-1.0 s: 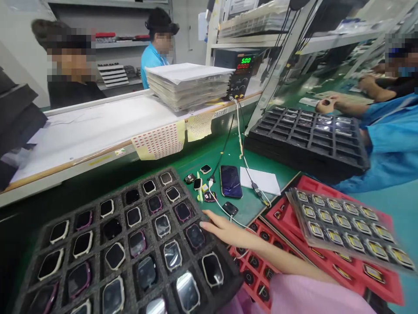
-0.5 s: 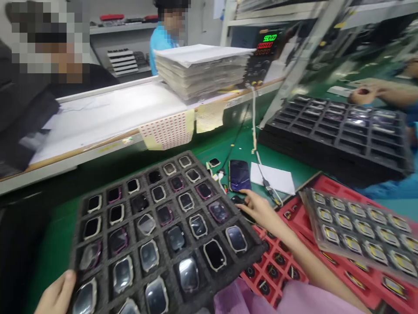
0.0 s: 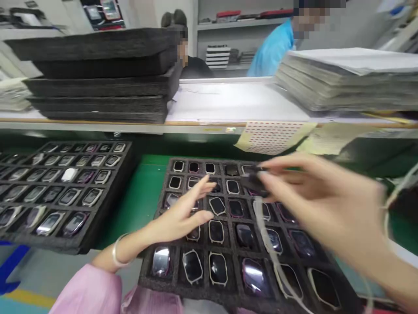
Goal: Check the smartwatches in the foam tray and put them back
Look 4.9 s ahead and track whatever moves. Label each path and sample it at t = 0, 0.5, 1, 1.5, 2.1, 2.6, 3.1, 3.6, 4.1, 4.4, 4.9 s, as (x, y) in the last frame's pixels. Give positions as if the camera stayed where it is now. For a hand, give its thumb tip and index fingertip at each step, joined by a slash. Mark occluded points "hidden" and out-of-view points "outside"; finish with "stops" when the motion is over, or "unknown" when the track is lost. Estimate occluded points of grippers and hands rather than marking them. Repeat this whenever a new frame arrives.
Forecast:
black charging dock with white cable: (247, 217) (167, 178) (177, 180) (177, 183) hidden hidden (182, 186) (183, 187) (185, 188) hidden hidden
silver smartwatch: (178, 166) (177, 164) (183, 175) (186, 182) (183, 191) (183, 192) (184, 169) (179, 165) stops
purple smartwatch: (194, 167) (194, 167) (194, 167) (194, 167) (194, 167) (194, 167) (194, 166) (193, 166) (192, 171) (188, 191) (189, 195)
silver smartwatch: (253, 173) (265, 171) stops
left hand: (208, 204)/(211, 176) (173, 175)/(177, 181) (188, 194)/(189, 187) (188, 191)/(191, 187) (186, 193)/(188, 194) (186, 193)/(186, 195) (192, 201)/(189, 194) (192, 201)/(191, 197) (191, 198)/(194, 195) (193, 197)/(195, 195) (195, 200)/(196, 198)

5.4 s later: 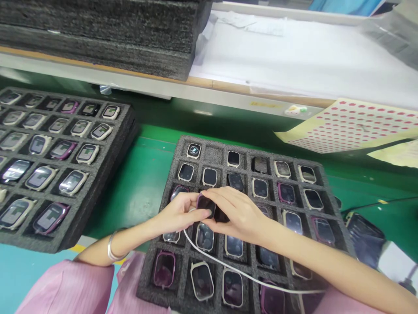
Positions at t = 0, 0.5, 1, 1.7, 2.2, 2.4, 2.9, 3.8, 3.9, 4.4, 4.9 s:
black charging dock with white cable: hidden hidden (209, 203) (221, 199) hidden hidden hidden hidden hidden hidden hidden
purple smartwatch: (206, 207) (206, 206) (216, 164) (212, 155) stops
silver smartwatch: (233, 158) (233, 158) (235, 158) (236, 159) (225, 208) (222, 207) (222, 207) (224, 217) stops
left hand: (215, 210)/(211, 210) (215, 209)/(209, 210) (218, 224)/(215, 211) (233, 218)/(230, 213) (233, 223)/(228, 212) (231, 217)/(223, 213) (230, 215)/(222, 214) (229, 225)/(229, 220) stops
right hand: (206, 214)/(201, 195) (205, 216)/(203, 194) (212, 174)/(210, 158) (232, 166)/(233, 154) (225, 216)/(217, 197) (221, 219)/(215, 198) (219, 217)/(215, 197) (221, 227)/(219, 207) (221, 227)/(220, 207) (220, 229)/(221, 208) (223, 228)/(221, 207)

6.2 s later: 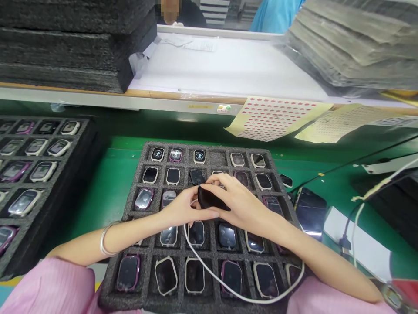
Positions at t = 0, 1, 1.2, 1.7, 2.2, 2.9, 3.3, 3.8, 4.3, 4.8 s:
black smartwatch: (206, 197) (205, 198) (205, 198) (206, 197) (219, 159) stops
silver smartwatch: (237, 159) (237, 159) (237, 159) (237, 159) (236, 160) (213, 195) (206, 199) (206, 197) (205, 199) (207, 202)
left hand: (219, 214)/(214, 197) (212, 203)/(209, 204) (212, 203)/(208, 204) (214, 202)/(211, 200) (217, 208)/(214, 200) (217, 219)/(215, 202) (215, 203)/(209, 203) (216, 207)/(215, 201) (213, 205)/(212, 202) (213, 208)/(212, 207)
right hand: (210, 205)/(201, 190) (205, 204)/(200, 189) (205, 205)/(201, 189) (207, 203)/(202, 186) (230, 164)/(227, 154) (215, 202)/(212, 184) (204, 208)/(201, 189) (206, 206)/(202, 188) (204, 206)/(201, 190) (204, 209)/(203, 193)

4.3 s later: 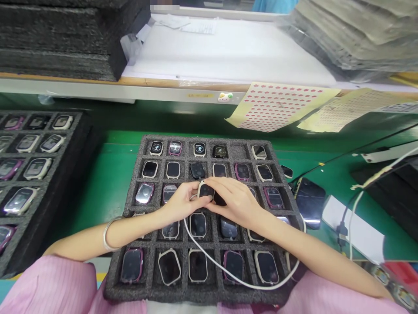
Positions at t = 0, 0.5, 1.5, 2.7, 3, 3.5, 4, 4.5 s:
silver smartwatch: (206, 192) (209, 194) (211, 193) (243, 152) stops
silver smartwatch: (259, 152) (259, 152) (259, 152) (218, 189) (210, 190) (210, 199) stops
left hand: (215, 198)/(214, 195) (215, 200)/(214, 200) (218, 201)/(216, 196) (219, 212)/(217, 192) (218, 198)/(216, 191) (217, 205)/(218, 197) stops
right hand: (206, 198)/(203, 183) (206, 202)/(205, 186) (210, 205)/(208, 185) (218, 194)/(215, 174) (208, 199)/(203, 182) (207, 212)/(205, 188) (207, 214)/(205, 186) (208, 211)/(204, 186)

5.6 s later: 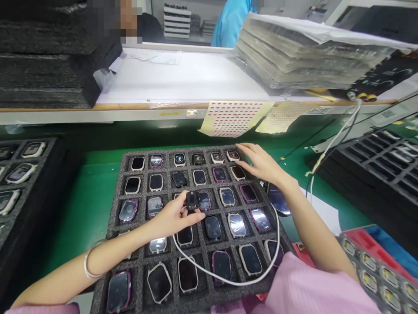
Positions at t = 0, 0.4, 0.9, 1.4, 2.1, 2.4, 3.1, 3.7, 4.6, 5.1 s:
silver smartwatch: (238, 173) (238, 171) (192, 201) (188, 200) (188, 200) (188, 202) (188, 202) (189, 202) (239, 172) (237, 172)
purple smartwatch: (219, 174) (219, 174) (219, 174) (219, 174) (219, 174) (219, 174) (219, 174) (219, 174) (219, 174) (206, 183)
left hand: (203, 215)/(199, 204) (201, 212)/(198, 203) (201, 214)/(198, 199) (197, 203)/(195, 201) (198, 206)/(195, 201) (199, 208)/(197, 203) (198, 205)/(196, 202) (199, 207)/(198, 201) (203, 218)/(199, 208) (200, 217)/(197, 200)
right hand: (237, 162)/(233, 149) (237, 177)/(233, 167) (196, 209)/(189, 196) (192, 206)/(184, 194) (193, 208)/(185, 195) (191, 210)/(186, 194) (191, 210)/(185, 194) (191, 210)/(185, 195) (232, 177)/(227, 165) (208, 190)/(202, 172)

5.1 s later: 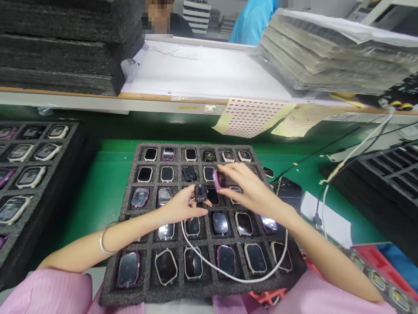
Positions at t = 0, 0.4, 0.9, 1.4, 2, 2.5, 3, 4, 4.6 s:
purple smartwatch: (219, 180) (198, 191) (199, 193) (201, 196) (203, 195) (230, 171) stops
silver smartwatch: (208, 173) (208, 173) (208, 173) (208, 173) (208, 173) (208, 173) (212, 170) (200, 195) (200, 196)
left hand: (210, 212)/(207, 196) (208, 199)/(204, 194) (207, 199)/(205, 196) (208, 203)/(208, 198) (209, 204)/(209, 194) (211, 204)/(210, 194) (210, 205)/(207, 193) (207, 197)/(206, 194) (207, 197)/(207, 194)
right hand: (220, 187)/(215, 169) (201, 199)/(195, 185) (200, 202)/(195, 186) (201, 205)/(197, 189) (204, 202)/(199, 185) (227, 177)/(223, 163) (209, 178)/(209, 166) (199, 204)/(195, 186) (199, 204)/(195, 186)

